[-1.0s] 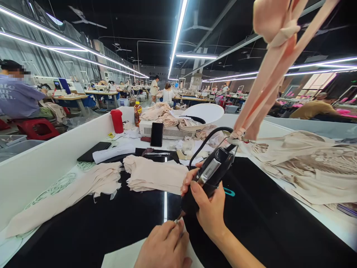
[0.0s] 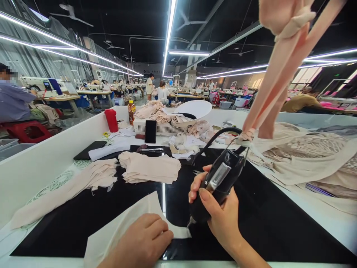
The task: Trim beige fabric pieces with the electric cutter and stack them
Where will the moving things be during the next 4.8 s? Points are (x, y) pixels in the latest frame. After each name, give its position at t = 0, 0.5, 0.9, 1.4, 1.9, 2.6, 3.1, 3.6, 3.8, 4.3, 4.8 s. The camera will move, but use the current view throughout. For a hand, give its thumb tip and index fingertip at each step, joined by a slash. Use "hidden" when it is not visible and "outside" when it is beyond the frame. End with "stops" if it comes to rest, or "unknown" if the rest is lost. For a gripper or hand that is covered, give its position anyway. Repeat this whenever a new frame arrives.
black electric fabric cutter: (218, 182) (216, 181) (213, 182) (216, 181) (214, 182) (219, 187) (221, 187) (224, 189) stops
left hand: (168, 234)/(172, 238) (181, 231)/(182, 237) (175, 226)/(175, 238) (175, 228)/(179, 232) (177, 231)/(180, 231) (178, 232)/(180, 232) (170, 232)/(174, 233) (172, 233)/(171, 233) (166, 230)/(168, 231) (164, 225)/(170, 227) (172, 233)/(175, 233)
right hand: (198, 185)/(204, 171) (194, 184)/(202, 175) (192, 186)/(200, 177) (193, 184)/(202, 177) (192, 186)/(201, 177) (194, 192)/(204, 181) (195, 192)/(205, 182) (201, 194)/(207, 180) stops

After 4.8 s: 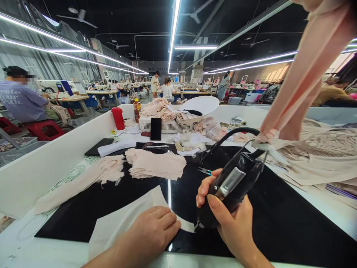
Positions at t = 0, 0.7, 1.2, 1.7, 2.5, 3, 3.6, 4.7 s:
black electric fabric cutter: (231, 187) (230, 179) (217, 177) (225, 179) (215, 179) (227, 182) (217, 161) (194, 159)
beige fabric piece: (132, 222) (133, 225) (133, 226) (132, 226) (132, 226) (132, 226) (159, 216) (153, 218)
left hand: (177, 227)/(180, 227) (187, 245)/(184, 227) (186, 242)/(185, 227) (185, 242)/(185, 227) (184, 240)/(184, 226) (184, 241)/(184, 228) (151, 217)/(161, 221) (168, 227)/(171, 202)
right hand: (206, 191)/(213, 176) (205, 181)/(214, 171) (194, 179)/(203, 169) (202, 181)/(210, 171) (195, 182)/(202, 172) (204, 184)/(211, 173) (198, 160)/(206, 157) (177, 161)/(185, 157)

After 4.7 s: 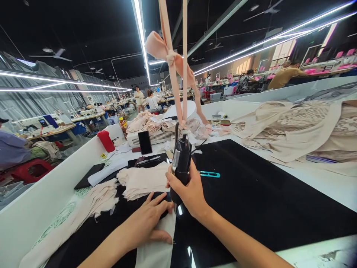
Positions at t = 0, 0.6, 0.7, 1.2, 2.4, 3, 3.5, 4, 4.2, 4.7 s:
black electric fabric cutter: (181, 167) (172, 174) (173, 176) (181, 171) (178, 183) (182, 181) (184, 181) (183, 180) (183, 180) (194, 186)
beige fabric piece: (157, 242) (156, 251) (156, 252) (156, 251) (153, 257) (151, 258) (158, 242) (147, 251) (148, 249) (157, 244)
left hand: (175, 247)/(173, 218) (173, 250)/(175, 215) (174, 247)/(174, 218) (173, 244)/(171, 223) (168, 242)/(176, 211) (166, 237)/(169, 216) (162, 247)/(164, 245) (142, 243)/(158, 239) (140, 233)/(155, 227) (158, 226)/(163, 221)
right hand: (165, 173)/(173, 167) (156, 183)/(163, 173) (157, 183)/(165, 173) (165, 176)/(173, 170) (162, 190)/(167, 177) (164, 187)/(170, 177) (166, 186)/(173, 179) (165, 186)/(173, 176) (165, 187)/(172, 177) (175, 192)/(183, 179)

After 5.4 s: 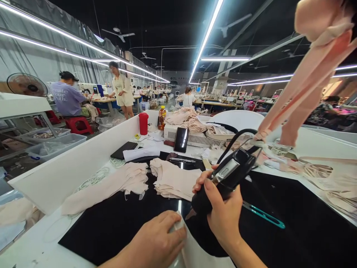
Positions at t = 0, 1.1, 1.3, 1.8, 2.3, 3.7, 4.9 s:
black electric fabric cutter: (225, 179) (226, 183) (226, 182) (237, 189) (232, 191) (302, 236) (276, 225)
beige fabric piece: (181, 253) (184, 256) (184, 256) (183, 256) (178, 256) (150, 249) (146, 256)
left hand: (182, 240)/(185, 233) (180, 238)/(186, 232) (180, 238)/(186, 232) (188, 250)/(191, 242) (187, 252)/(192, 246) (202, 267)/(203, 264) outside/(209, 263)
right hand: (202, 177)/(212, 171) (201, 182)/(211, 175) (199, 182)/(208, 177) (207, 186)/(218, 180) (203, 188)/(213, 182) (248, 219)/(259, 209) (232, 211)/(244, 202)

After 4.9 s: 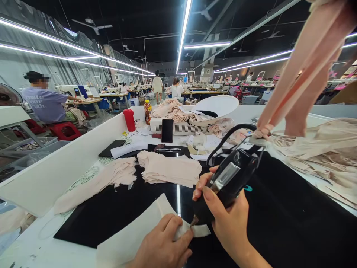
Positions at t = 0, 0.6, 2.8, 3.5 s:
black electric fabric cutter: (226, 185) (217, 181) (251, 155) (251, 155)
beige fabric piece: (139, 235) (140, 236) (166, 191) (172, 169)
left hand: (188, 242)/(192, 230) (191, 244)/(192, 230) (168, 157)/(169, 156) (150, 156)/(147, 153)

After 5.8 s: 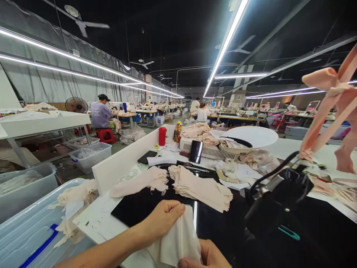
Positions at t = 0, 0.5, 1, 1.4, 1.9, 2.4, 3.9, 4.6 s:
beige fabric piece: (178, 238) (179, 244) (178, 245) (178, 247) (179, 246) (177, 246) (179, 251) (182, 250)
left hand: (190, 204)/(174, 217) (190, 212)/(174, 223) (189, 216)/(174, 226) (188, 219)/(178, 230) (188, 218)/(180, 231) (190, 221)/(182, 233) (190, 224)/(187, 237) (190, 224)/(189, 235)

